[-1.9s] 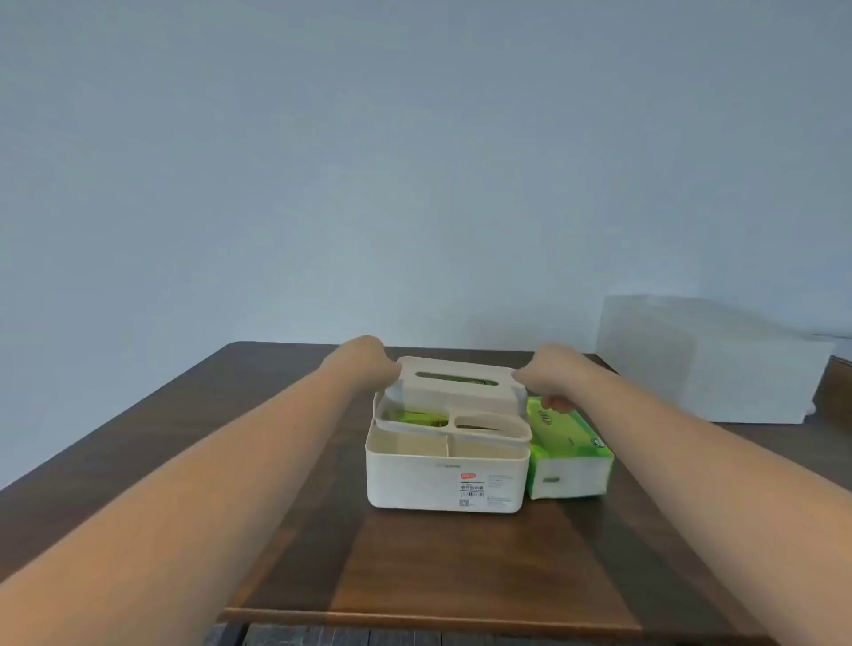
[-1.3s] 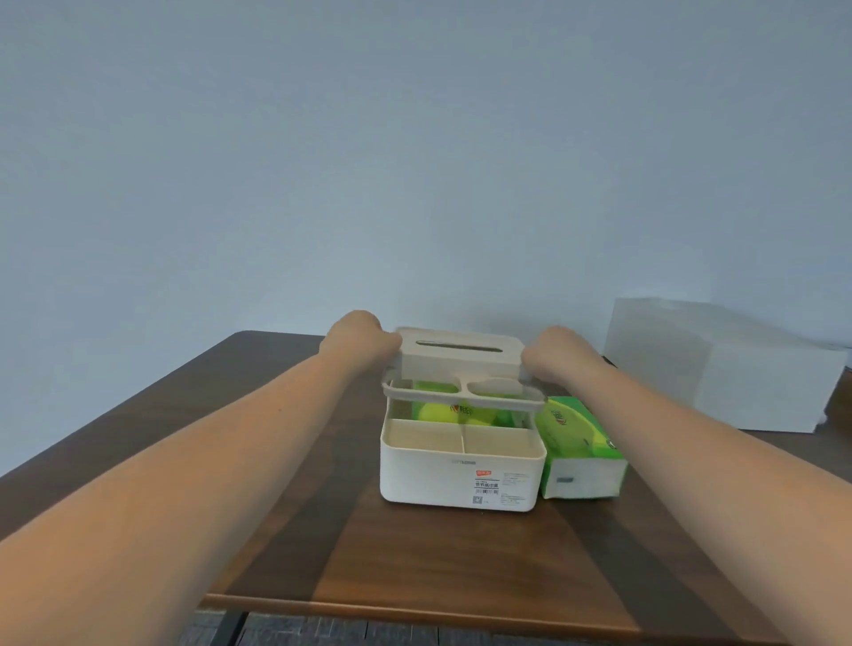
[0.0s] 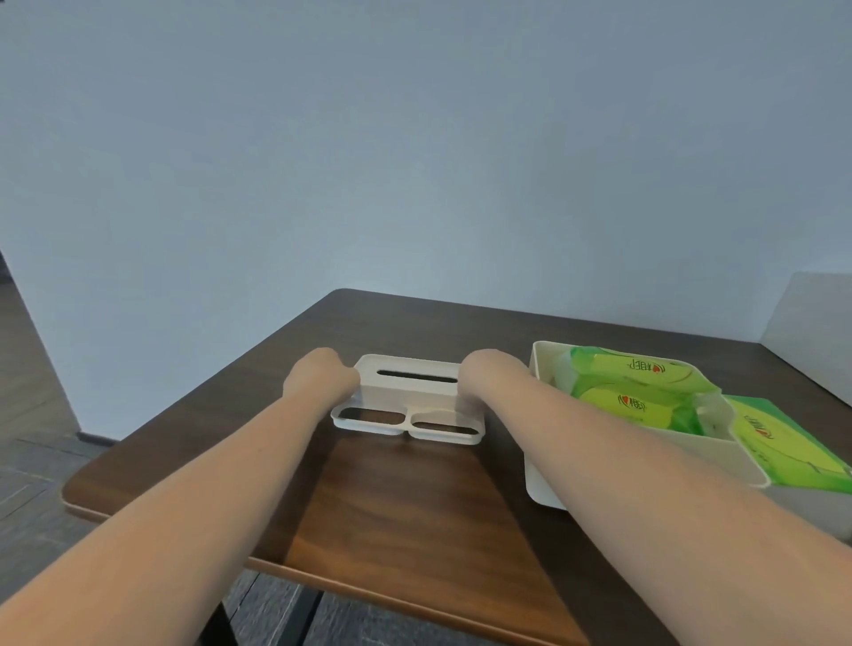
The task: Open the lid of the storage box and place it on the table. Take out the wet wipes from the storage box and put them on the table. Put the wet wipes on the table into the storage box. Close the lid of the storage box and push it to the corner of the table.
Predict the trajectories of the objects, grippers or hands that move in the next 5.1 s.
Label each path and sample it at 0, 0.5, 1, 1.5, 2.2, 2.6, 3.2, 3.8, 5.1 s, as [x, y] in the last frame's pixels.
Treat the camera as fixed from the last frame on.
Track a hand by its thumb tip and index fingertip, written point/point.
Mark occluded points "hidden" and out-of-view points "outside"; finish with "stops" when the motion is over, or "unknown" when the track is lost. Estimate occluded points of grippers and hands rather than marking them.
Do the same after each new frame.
white slotted storage box lid: [410, 396] [437, 386] [437, 386] [437, 386] [437, 386] [437, 386] [437, 386] [437, 386] [451, 338]
thin green wet wipes pack: [635, 390] [635, 390] [635, 390] [693, 375] [594, 309] [591, 333] [620, 350] stops
thick green wet wipes pack: [789, 456] [789, 456] [789, 456] [804, 483] [759, 373] [692, 314] [639, 393] [625, 386] [625, 386]
left hand: [335, 378]/[339, 382] [407, 336]/[410, 340] [597, 364]/[579, 321] [592, 338]/[595, 339] [509, 301]/[507, 297] [500, 331]/[500, 313] [473, 333]/[468, 317] [404, 342]/[388, 332] [384, 307]/[373, 304]
right hand: [474, 401]/[477, 402] [520, 343]/[513, 348] [736, 386]/[728, 372] [716, 439]/[744, 401] [710, 363]/[739, 301] [661, 323]/[646, 239] [618, 414]/[565, 345] [492, 344]/[494, 338] [489, 309]/[501, 296]

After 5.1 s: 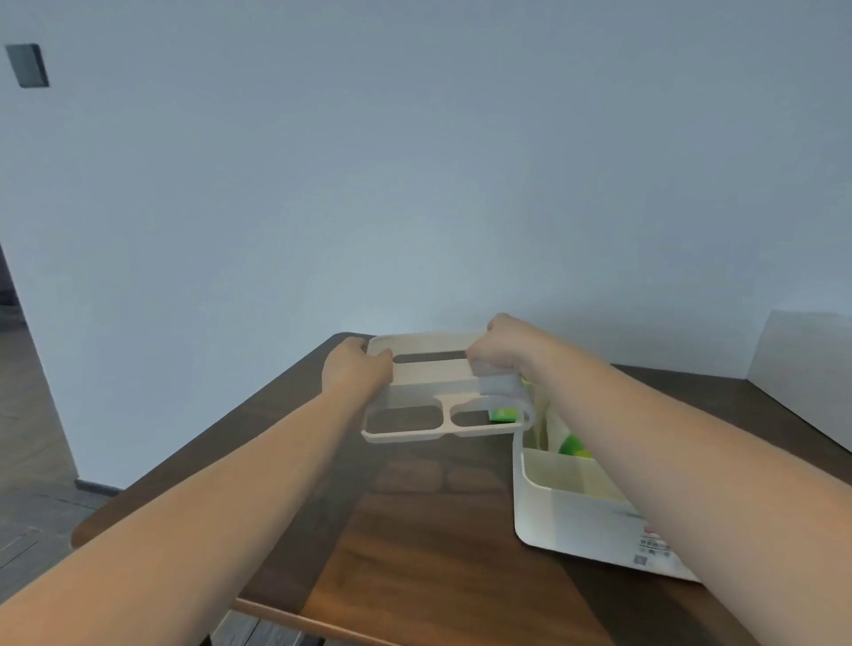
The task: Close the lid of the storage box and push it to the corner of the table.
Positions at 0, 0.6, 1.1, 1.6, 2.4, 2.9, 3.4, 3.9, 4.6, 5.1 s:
white slotted storage box lid: [441, 384] [655, 424] [639, 444] [625, 440] [620, 441] [643, 454] [641, 457] [674, 454] [792, 392] [771, 355]
white plastic storage box: [595, 499] [595, 499] [595, 499] [595, 499] [595, 499] [597, 495] [593, 495] [612, 491] [739, 440] [740, 399]
thick green wet wipes pack: [571, 442] [571, 442] [571, 442] [571, 442] [571, 442] [571, 442] [571, 442] [636, 418] [759, 374] [751, 345]
left hand: [380, 354]/[371, 351] [526, 389]/[536, 386] [512, 403]/[528, 394] [519, 388]/[531, 383] [525, 397]/[513, 405] [539, 446]/[533, 466] [523, 447]/[528, 478] [544, 444]/[539, 472] [675, 398]/[675, 420] [681, 367]/[684, 376]
right hand: [478, 355]/[490, 341] [679, 399]/[689, 409] [664, 423]/[679, 428] [653, 428]/[672, 436] [653, 409]/[659, 428] [705, 494]/[706, 504] [710, 497]/[697, 505] [715, 504]/[720, 507] outside [825, 390]/[826, 396]

